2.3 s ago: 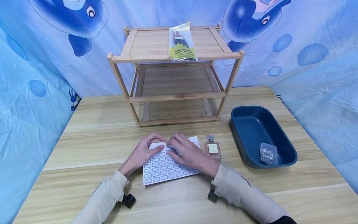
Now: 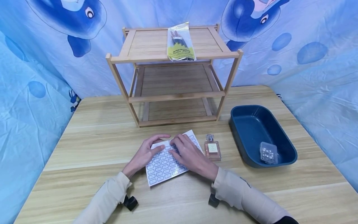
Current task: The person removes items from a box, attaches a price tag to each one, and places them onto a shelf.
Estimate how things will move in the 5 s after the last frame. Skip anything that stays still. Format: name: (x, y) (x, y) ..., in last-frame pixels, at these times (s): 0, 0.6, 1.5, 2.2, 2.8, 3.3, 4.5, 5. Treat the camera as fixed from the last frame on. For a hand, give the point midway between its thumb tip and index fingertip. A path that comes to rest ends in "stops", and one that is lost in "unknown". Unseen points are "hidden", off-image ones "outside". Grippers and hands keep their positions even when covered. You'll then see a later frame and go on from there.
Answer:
small price sticker: hidden hidden hidden hidden hidden (170, 146) (182, 143) (185, 144)
left hand: (163, 142) (164, 143) (166, 140) (166, 141) (164, 144) (162, 147) (175, 144) (179, 146)
right hand: (166, 149) (166, 148) (167, 149) (168, 149) (167, 150) (169, 148) (182, 144) (186, 144)

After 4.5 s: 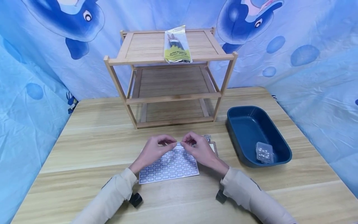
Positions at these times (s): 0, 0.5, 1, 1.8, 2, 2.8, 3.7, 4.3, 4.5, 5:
small price sticker: (179, 143) (183, 145) (190, 145) (203, 145) (205, 146) (209, 148) stops
left hand: (172, 145) (177, 146) (183, 146) (198, 146) (200, 148) (203, 151) (202, 151) (202, 151) (203, 150) (205, 154)
right hand: (179, 144) (183, 144) (190, 146) (205, 146) (208, 147) (212, 150) (212, 149) (213, 145) stops

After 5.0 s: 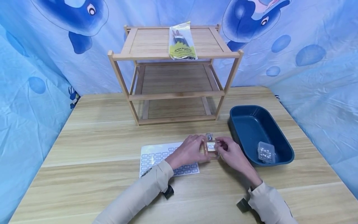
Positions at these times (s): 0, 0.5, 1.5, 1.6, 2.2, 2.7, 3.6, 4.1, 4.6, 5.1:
small price sticker: (211, 147) (210, 147) (209, 143) (210, 141) (210, 137) (209, 135) (206, 131) (200, 122) (196, 111) (191, 101)
glass perfume bottle: (211, 147) (210, 147) (209, 141) (210, 140) (210, 136) (209, 134) (205, 129) (201, 120) (196, 109) (191, 99)
left hand: (207, 153) (205, 153) (198, 141) (191, 135) (131, 105) (123, 95) stops
right hand: (214, 144) (211, 150) (210, 146) (210, 145) (210, 141) (209, 139) (207, 134) (200, 125) (197, 113) (191, 103)

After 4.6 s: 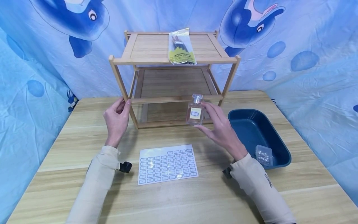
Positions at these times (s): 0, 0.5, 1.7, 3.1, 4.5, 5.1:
small price sticker: (195, 114) (190, 104) (181, 86) (178, 83) (177, 84) (176, 86)
glass perfume bottle: (195, 112) (190, 103) (181, 86) (178, 82) stops
right hand: (196, 116) (190, 106) (181, 87) (177, 83) stops

